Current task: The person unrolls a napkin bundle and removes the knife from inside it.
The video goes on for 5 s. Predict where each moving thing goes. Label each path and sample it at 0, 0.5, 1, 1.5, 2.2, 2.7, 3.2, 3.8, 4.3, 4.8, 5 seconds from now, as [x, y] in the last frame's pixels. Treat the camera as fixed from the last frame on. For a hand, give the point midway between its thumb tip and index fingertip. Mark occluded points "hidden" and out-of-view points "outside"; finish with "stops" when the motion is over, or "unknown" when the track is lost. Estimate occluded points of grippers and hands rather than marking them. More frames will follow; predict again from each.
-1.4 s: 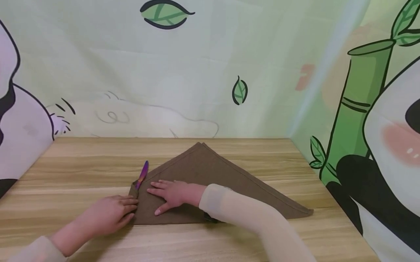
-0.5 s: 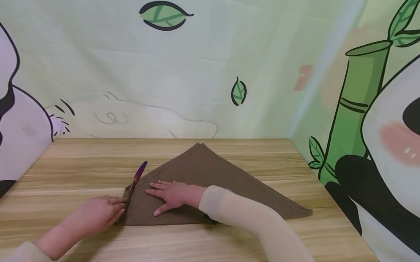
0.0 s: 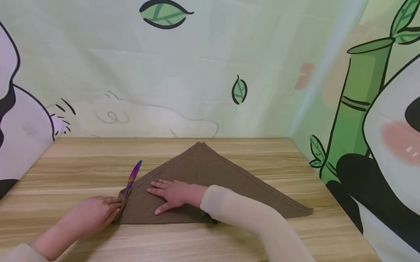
iridescent purple table knife: [128, 188] [128, 188] [122, 186] [118, 188] [118, 187] [114, 187] [113, 187] [112, 187] [110, 188] stops
left hand: [126, 201] [133, 207] [123, 204] [117, 205] [119, 208] [114, 211] [111, 212] [108, 210] [104, 209] [107, 208] [108, 214]

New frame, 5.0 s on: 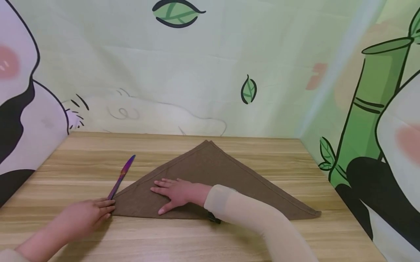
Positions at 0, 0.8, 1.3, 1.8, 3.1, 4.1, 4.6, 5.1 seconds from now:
left hand: [118, 207] [109, 204] [101, 202] [102, 204] [114, 187] stops

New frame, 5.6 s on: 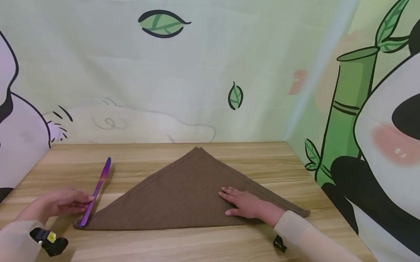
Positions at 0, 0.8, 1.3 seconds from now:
iridescent purple table knife: [97, 191] [106, 163] [114, 159]
left hand: [101, 194] [111, 170] [118, 164]

